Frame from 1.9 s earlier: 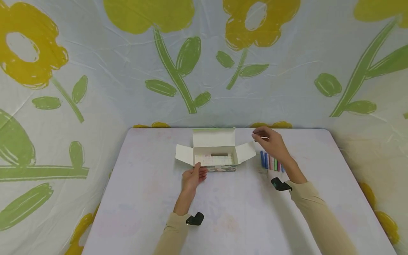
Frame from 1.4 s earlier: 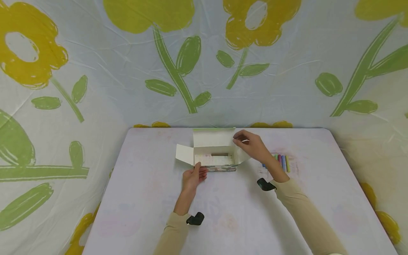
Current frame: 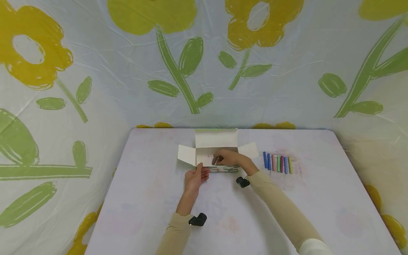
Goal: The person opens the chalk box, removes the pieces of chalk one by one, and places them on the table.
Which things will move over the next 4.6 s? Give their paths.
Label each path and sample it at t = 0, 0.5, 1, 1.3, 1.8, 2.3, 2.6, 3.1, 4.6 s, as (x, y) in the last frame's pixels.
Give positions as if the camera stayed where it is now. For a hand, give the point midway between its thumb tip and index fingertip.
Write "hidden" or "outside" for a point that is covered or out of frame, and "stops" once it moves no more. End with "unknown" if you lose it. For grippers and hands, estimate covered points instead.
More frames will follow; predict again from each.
brown chalk stick: hidden hidden (219, 155) (220, 157) (220, 157) (218, 160) (219, 161) (217, 164) (221, 151)
right hand: (221, 164) (219, 164) (226, 159) (227, 160) (227, 158) (226, 161) (228, 162) (225, 165) (230, 154)

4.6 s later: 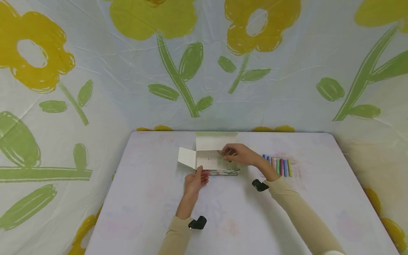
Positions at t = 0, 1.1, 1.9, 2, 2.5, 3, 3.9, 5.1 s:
brown chalk stick: (221, 154) (260, 142) (287, 152) (289, 155) (297, 167) stops
right hand: (230, 157) (267, 142) (294, 153) (296, 156) (304, 166) (303, 168) (287, 148) (227, 161)

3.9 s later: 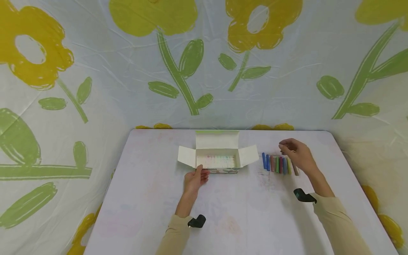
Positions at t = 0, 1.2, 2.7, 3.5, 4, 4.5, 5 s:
red chalk stick: hidden hidden hidden hidden hidden (241, 153) (263, 147)
right hand: (286, 146) (227, 159) (221, 167) (220, 164) (227, 155) (243, 144) (269, 137)

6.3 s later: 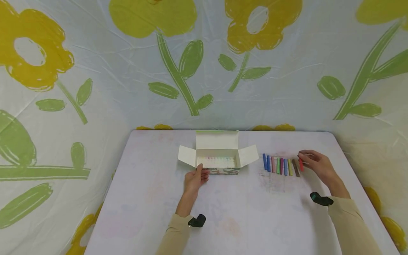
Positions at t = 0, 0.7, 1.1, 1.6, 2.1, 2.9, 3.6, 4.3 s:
right hand: (306, 155) (307, 159) (306, 155) (295, 145) (277, 139) (247, 141) (224, 153) (215, 164)

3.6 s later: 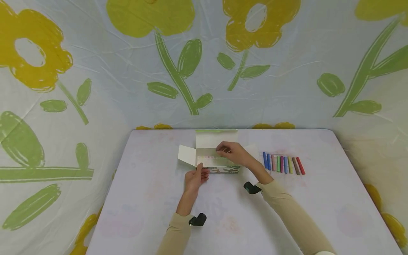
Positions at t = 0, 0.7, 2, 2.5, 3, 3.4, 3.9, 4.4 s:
green chalk stick: hidden hidden (224, 163) (228, 158) (247, 151) (264, 148) (285, 153) (303, 161)
right hand: (224, 152) (215, 163) (221, 161) (230, 149) (251, 141) (270, 137) (291, 142) (307, 150)

